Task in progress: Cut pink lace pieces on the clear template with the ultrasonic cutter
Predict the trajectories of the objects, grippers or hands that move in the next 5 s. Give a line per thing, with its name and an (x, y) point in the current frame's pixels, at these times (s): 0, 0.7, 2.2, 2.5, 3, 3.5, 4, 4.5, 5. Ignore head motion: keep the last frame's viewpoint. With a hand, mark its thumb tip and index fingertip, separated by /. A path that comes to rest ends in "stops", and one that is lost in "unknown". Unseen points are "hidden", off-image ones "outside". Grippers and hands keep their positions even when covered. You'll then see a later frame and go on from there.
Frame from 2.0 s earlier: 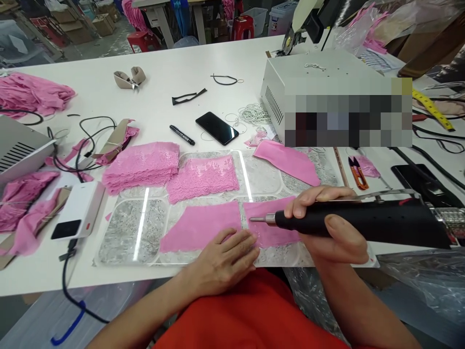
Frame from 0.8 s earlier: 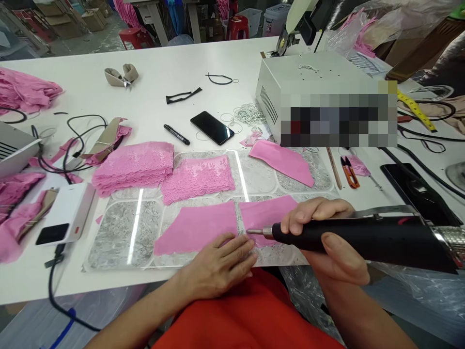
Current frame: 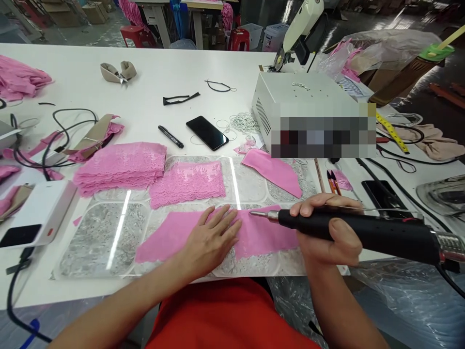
black handheld ultrasonic cutter: (356, 230) (343, 222) (381, 230) (379, 226) (434, 251) (423, 245) (458, 266) (462, 267) outside
right hand: (330, 222)/(330, 209) (321, 210)/(323, 203) (354, 218)/(355, 207) (343, 212)/(346, 205) (397, 234)/(400, 220) (384, 225)/(387, 218) (420, 245)/(420, 233) (421, 243)/(421, 234) (452, 266)/(449, 253)

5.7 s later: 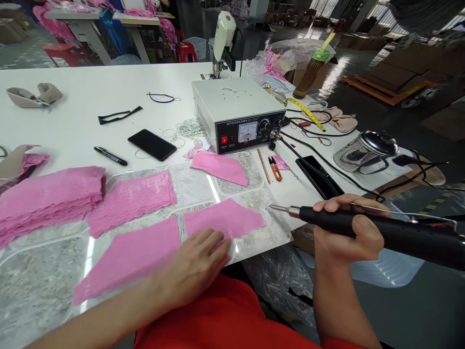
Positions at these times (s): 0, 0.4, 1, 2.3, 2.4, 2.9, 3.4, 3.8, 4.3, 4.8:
black handheld ultrasonic cutter: (378, 231) (316, 225) (259, 220) stops
layered pink lace panel: (134, 253) (134, 253) (134, 253) (50, 182) outside (24, 214) hidden hidden hidden hidden
layered pink lace panel: (222, 219) (221, 218) (147, 258) (57, 177) (8, 158) (21, 211) hidden hidden hidden hidden
sheer pink lace piece: hidden hidden hidden hidden hidden hidden (130, 205) (124, 209) (116, 261) (116, 271)
sheer pink lace piece: hidden hidden hidden hidden hidden hidden (130, 204) (125, 207) (118, 258) (118, 269)
left hand: (228, 252)/(229, 247) (262, 225)/(265, 225) (83, 277)/(88, 286) outside outside (38, 232)/(52, 231) (103, 217)/(110, 223) (79, 233)/(94, 238) (75, 305)/(87, 304) (70, 311)/(78, 318)

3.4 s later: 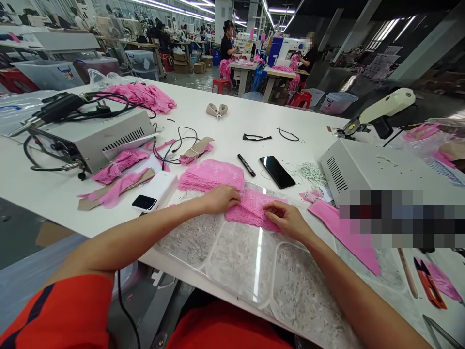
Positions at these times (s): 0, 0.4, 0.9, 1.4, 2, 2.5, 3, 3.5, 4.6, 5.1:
sheer pink lace piece: (254, 205) (256, 206) (245, 243) (245, 252) (243, 246) (241, 247) (248, 246) (229, 255) (235, 234) (240, 247)
sheer pink lace piece: (254, 204) (257, 206) (244, 243) (244, 251) (242, 246) (240, 247) (246, 245) (223, 246) (318, 278) (320, 277)
left hand: (237, 202)/(237, 208) (236, 207)/(237, 216) (217, 255)/(217, 259) (212, 256)/(209, 263) (206, 260)/(205, 267) (203, 257)/(203, 266) (202, 252)/(200, 263) (204, 255)/(205, 257) (271, 284)/(285, 278) (317, 217)/(317, 220)
right hand: (264, 211)/(262, 211) (270, 221)/(266, 220) (271, 267)/(264, 261) (270, 279)/(267, 281) (237, 269)/(235, 276) (237, 269)/(235, 275) (211, 262)/(213, 262) (224, 247)/(224, 253) (373, 314)/(379, 331) (375, 249)/(368, 246)

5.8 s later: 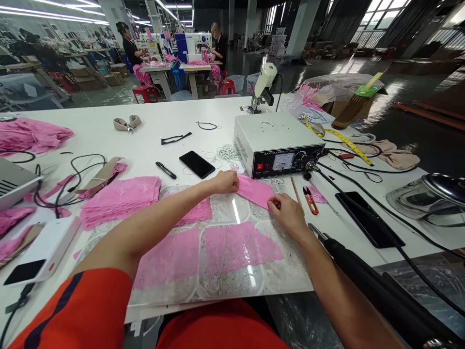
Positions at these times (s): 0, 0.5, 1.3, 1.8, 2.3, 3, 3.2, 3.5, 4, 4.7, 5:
plain pink fabric piece: (254, 191) (253, 190) (242, 241) (252, 243) (235, 238) stops
plain pink fabric piece: (254, 190) (253, 189) (242, 239) (252, 242) (235, 237) stops
left hand: (240, 191)/(240, 184) (244, 184)/(242, 178) (219, 248)/(216, 259) (247, 262)/(243, 259) (280, 262)/(270, 251) (270, 248)/(272, 256) (270, 249)/(274, 256) (271, 248)/(278, 254) (269, 247)/(275, 253) (273, 244)/(275, 247) (269, 241)/(277, 245)
right hand: (270, 202)/(270, 205) (262, 201)/(265, 200) (274, 247)/(266, 250) (283, 251)/(276, 248) (283, 250)/(276, 250) (286, 252)/(281, 252) (284, 251)/(282, 255) (283, 247)/(281, 252) (284, 247)/(284, 250) (281, 243)/(280, 247) (288, 244)/(281, 244)

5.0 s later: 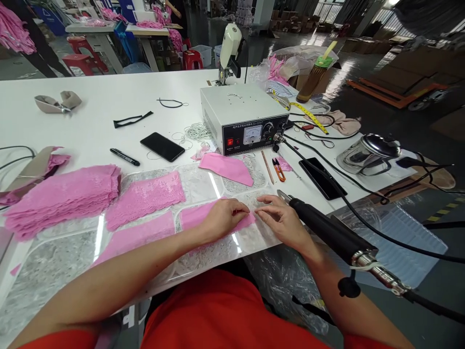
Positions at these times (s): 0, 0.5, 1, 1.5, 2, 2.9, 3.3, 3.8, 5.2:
plain pink fabric piece: (208, 214) (206, 214) (205, 215) (232, 218) (210, 225) (214, 224) (223, 221) (220, 221) (220, 221)
plain pink fabric piece: (208, 213) (206, 213) (205, 214) (214, 215) (183, 225) (183, 230) (184, 228) (149, 239) (141, 253)
left hand: (243, 213)/(250, 215) (241, 215)/(249, 217) (244, 221)/(245, 227) (232, 213)/(234, 219) (159, 215)/(156, 223) (174, 228)/(172, 235) (177, 227)/(170, 234) (114, 236)/(117, 241) (115, 286)/(129, 266)
right hand: (258, 211)/(253, 213) (249, 218)/(249, 221) (249, 216)/(250, 221) (258, 217)/(258, 220) (238, 227)/(236, 224) (223, 210)/(224, 214) (255, 218)/(261, 223) (193, 241)/(193, 239) (170, 236)/(169, 236)

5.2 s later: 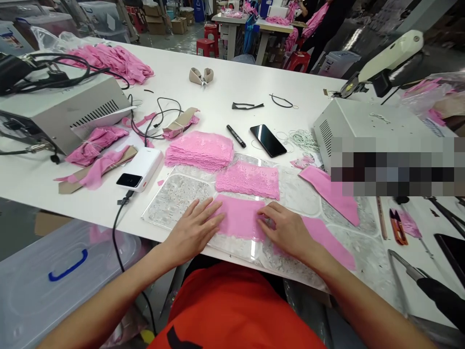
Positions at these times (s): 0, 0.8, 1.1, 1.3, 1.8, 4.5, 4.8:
black handheld ultrasonic cutter: (443, 298) (443, 298) outside outside outside outside hidden
plain pink fabric piece: (236, 216) (229, 202) stops
left hand: (215, 228)/(226, 220) (326, 247)/(351, 257) (326, 255)/(348, 257) (328, 256)/(343, 257) (326, 256)/(338, 256) (273, 245)/(285, 248) (275, 256)/(287, 249)
right hand: (263, 218)/(258, 216) (426, 295)/(425, 296) outside outside outside outside/(443, 298) outside/(431, 292)

